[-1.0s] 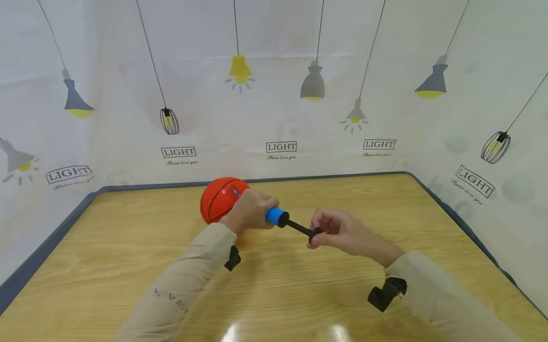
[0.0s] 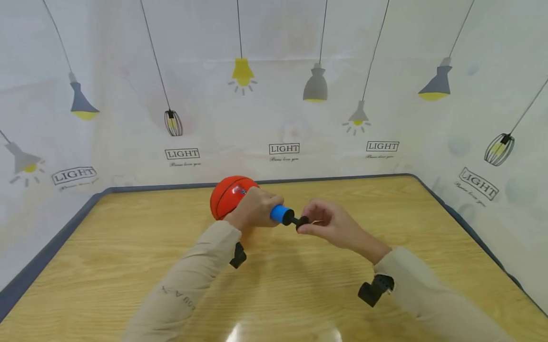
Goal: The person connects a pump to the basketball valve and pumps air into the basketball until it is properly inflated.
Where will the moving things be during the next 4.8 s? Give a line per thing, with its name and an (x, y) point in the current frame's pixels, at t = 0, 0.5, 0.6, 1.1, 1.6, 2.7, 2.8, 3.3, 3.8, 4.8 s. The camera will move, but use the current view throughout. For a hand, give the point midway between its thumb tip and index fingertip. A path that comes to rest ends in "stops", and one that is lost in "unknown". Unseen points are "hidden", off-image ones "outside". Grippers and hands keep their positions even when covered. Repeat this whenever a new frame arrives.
small orange basketball: (235, 199) (233, 201) (239, 201) (226, 196) (226, 201) (231, 203) (234, 206) (247, 208) (266, 195) (259, 184)
blue hand pump with black handle: (271, 211) (270, 210) (269, 210) (269, 212) (264, 211) (275, 219) (278, 223) (286, 228) (299, 218) (290, 237)
left hand: (278, 208) (278, 206) (278, 207) (276, 210) (272, 210) (281, 216) (282, 219) (289, 221) (264, 199) (268, 188)
right hand: (303, 224) (300, 224) (296, 222) (321, 243) (316, 239) (296, 220) (291, 223) (290, 227) (301, 221) (290, 233)

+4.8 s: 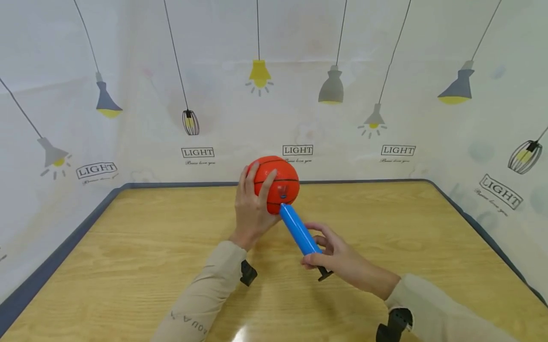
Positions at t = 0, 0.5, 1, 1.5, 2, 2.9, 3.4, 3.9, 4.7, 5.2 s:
small orange basketball: (273, 184) (276, 192) (269, 194) (271, 194) (272, 194) (278, 200) (284, 203) (246, 203) (252, 208) (258, 210)
blue hand pump with black handle: (303, 237) (302, 238) (297, 233) (298, 237) (306, 235) (313, 244) (321, 249) (348, 268) (321, 224) (307, 223)
left hand: (282, 188) (283, 195) (274, 194) (281, 194) (282, 197) (287, 203) (293, 205) (258, 201) (263, 208) (267, 210)
right hand: (303, 234) (294, 222) (289, 218) (289, 223) (296, 227) (305, 233) (313, 238) (335, 250) (313, 213) (303, 214)

